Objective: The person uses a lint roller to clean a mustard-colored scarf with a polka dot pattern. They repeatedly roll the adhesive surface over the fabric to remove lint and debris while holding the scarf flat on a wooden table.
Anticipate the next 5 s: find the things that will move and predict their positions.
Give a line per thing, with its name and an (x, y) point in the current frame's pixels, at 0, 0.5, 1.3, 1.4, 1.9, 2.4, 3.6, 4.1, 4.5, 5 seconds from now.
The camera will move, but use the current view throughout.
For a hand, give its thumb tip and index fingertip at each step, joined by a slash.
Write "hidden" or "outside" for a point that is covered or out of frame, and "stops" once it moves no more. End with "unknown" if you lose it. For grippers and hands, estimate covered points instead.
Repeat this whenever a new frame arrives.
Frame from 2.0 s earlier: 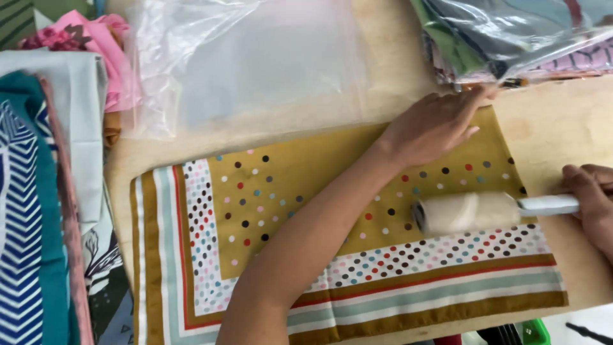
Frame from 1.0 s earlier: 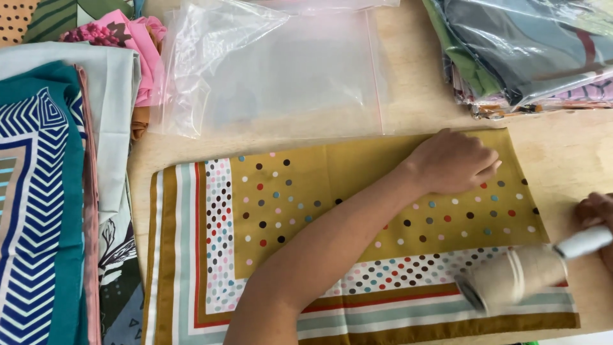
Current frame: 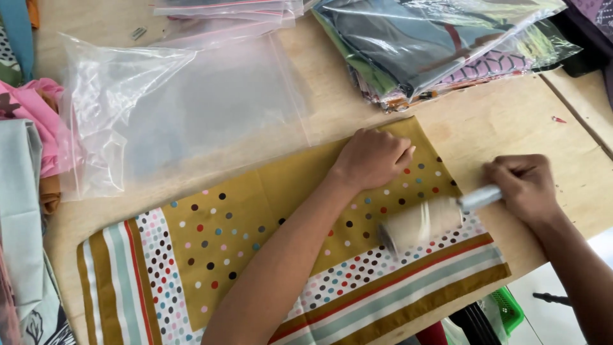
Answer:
lint roller: (438, 217) (443, 213) (447, 210) (440, 214) (444, 207) (459, 233) hidden hidden hidden (502, 260)
right hand: (486, 172)/(497, 194) (489, 165)/(500, 193) (496, 160)/(496, 187) stops

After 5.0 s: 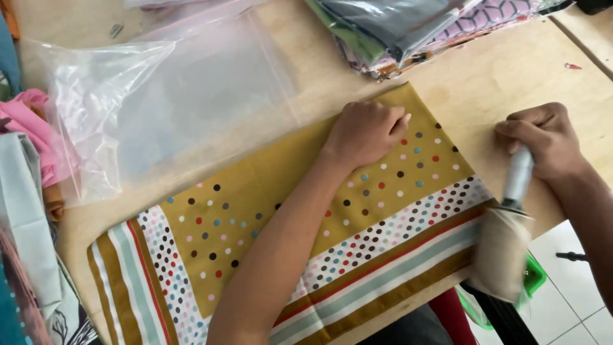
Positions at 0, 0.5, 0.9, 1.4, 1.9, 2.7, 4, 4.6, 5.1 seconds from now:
lint roller: (507, 230) (459, 180) (499, 202) (472, 166) (458, 159) (335, 220) (342, 68) (292, 39) (301, 39)
left hand: (406, 117)/(387, 137) (405, 117)/(384, 137) (403, 116)/(384, 136) (406, 111)/(388, 129) (280, 139)/(274, 166) (272, 149)/(266, 172) (266, 152)/(264, 167) (273, 154)/(266, 166) (274, 154)/(266, 169)
right hand: (497, 125)/(518, 154) (511, 113)/(521, 137) (514, 113)/(519, 111) (520, 91)/(528, 113) (516, 87)/(505, 90) (353, 170)/(371, 177) (371, 87)/(355, 102) (318, 82)/(310, 50) (319, 81)/(309, 65)

